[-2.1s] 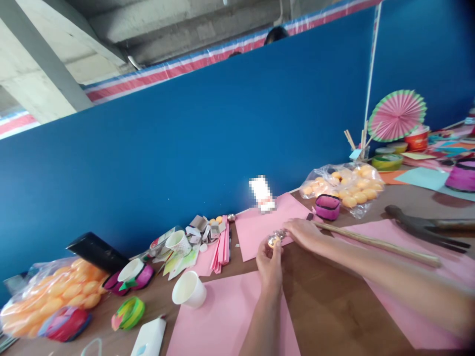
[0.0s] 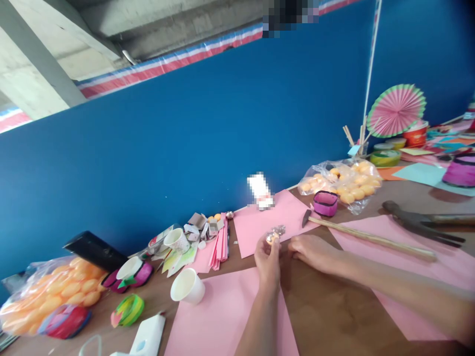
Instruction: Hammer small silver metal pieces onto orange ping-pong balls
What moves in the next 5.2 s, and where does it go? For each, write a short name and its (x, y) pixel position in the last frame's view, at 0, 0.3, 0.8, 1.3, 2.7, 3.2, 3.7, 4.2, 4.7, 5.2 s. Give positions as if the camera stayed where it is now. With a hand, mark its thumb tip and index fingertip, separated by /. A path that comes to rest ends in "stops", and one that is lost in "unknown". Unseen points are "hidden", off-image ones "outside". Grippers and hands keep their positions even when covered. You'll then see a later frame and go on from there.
orange ping-pong ball with silver studs: (272, 238) (274, 238) (278, 239) (282, 242) (283, 241) (283, 241) (282, 242) (284, 242) (282, 241) (271, 237)
left hand: (277, 239)/(273, 233) (277, 239)/(270, 230) (284, 242)/(272, 229) (290, 244)/(278, 230) (289, 247)/(281, 232) (289, 248)/(280, 233) (289, 246)/(280, 233) (290, 247)/(282, 233) (285, 241)/(283, 232) (268, 236)/(265, 230)
right hand: (298, 253)/(295, 260) (293, 242)/(290, 245) (290, 238)/(289, 241) (292, 239)/(292, 243) (290, 242)/(292, 249) (290, 243)/(294, 249) (290, 244)/(293, 242) (288, 242)/(290, 240) (289, 240)/(291, 240) (290, 227)/(287, 227)

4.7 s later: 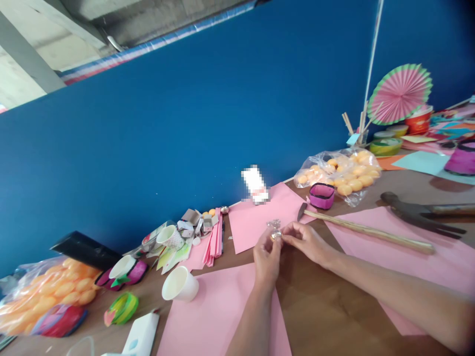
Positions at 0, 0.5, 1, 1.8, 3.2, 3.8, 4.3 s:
orange ping-pong ball with silver studs: (276, 236) (265, 232) (267, 232) (269, 234) stops
left hand: (279, 237)/(277, 226) (262, 232)/(259, 225) (270, 233)/(262, 224) (276, 236)/(267, 225) (279, 238)/(268, 224) stops
right hand: (283, 235)/(285, 235) (285, 222)/(281, 222) (281, 221)/(280, 224) (281, 225)/(282, 228) (281, 232)/(280, 236) stops

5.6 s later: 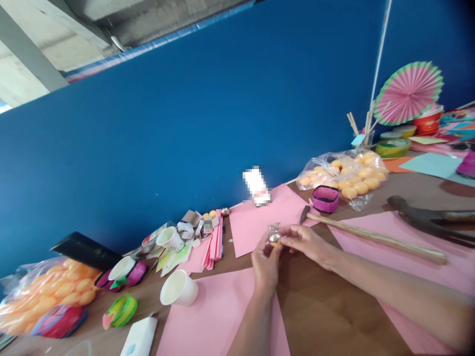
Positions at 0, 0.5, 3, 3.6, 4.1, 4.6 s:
small hammer with light wooden handle: (370, 236) (370, 236) (335, 261) stops
right hand: (281, 239)/(278, 234) (280, 238)/(279, 234) (338, 257)/(332, 260) (340, 257)/(330, 257) (338, 257)/(330, 257) (336, 257)/(333, 260)

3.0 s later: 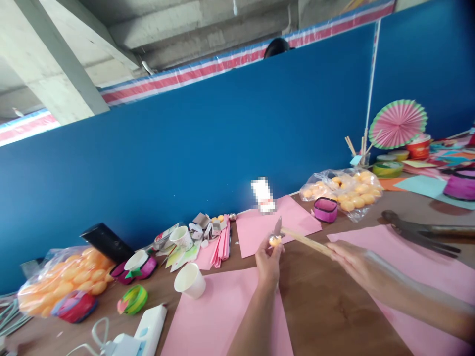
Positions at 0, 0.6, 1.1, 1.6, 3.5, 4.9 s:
small hammer with light wooden handle: (330, 252) (329, 251) (329, 251) (329, 250) (330, 253) (348, 241)
left hand: (282, 243)/(275, 232) (283, 243)/(273, 235) (283, 244)/(273, 235) (282, 243)/(272, 235) (282, 247)/(273, 236) (268, 238)/(265, 236)
right hand: (334, 255)/(330, 259) (335, 254)/(327, 255) (334, 254)/(327, 256) (332, 254)/(330, 259) (333, 253)/(333, 262) (331, 238)/(322, 233)

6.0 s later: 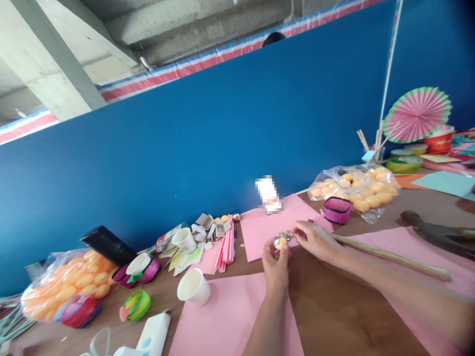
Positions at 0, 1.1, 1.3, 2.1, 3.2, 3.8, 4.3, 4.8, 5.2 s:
right hand: (296, 233)/(296, 236) (295, 240)/(293, 241) (295, 240)/(294, 242) (295, 240)/(293, 244) stops

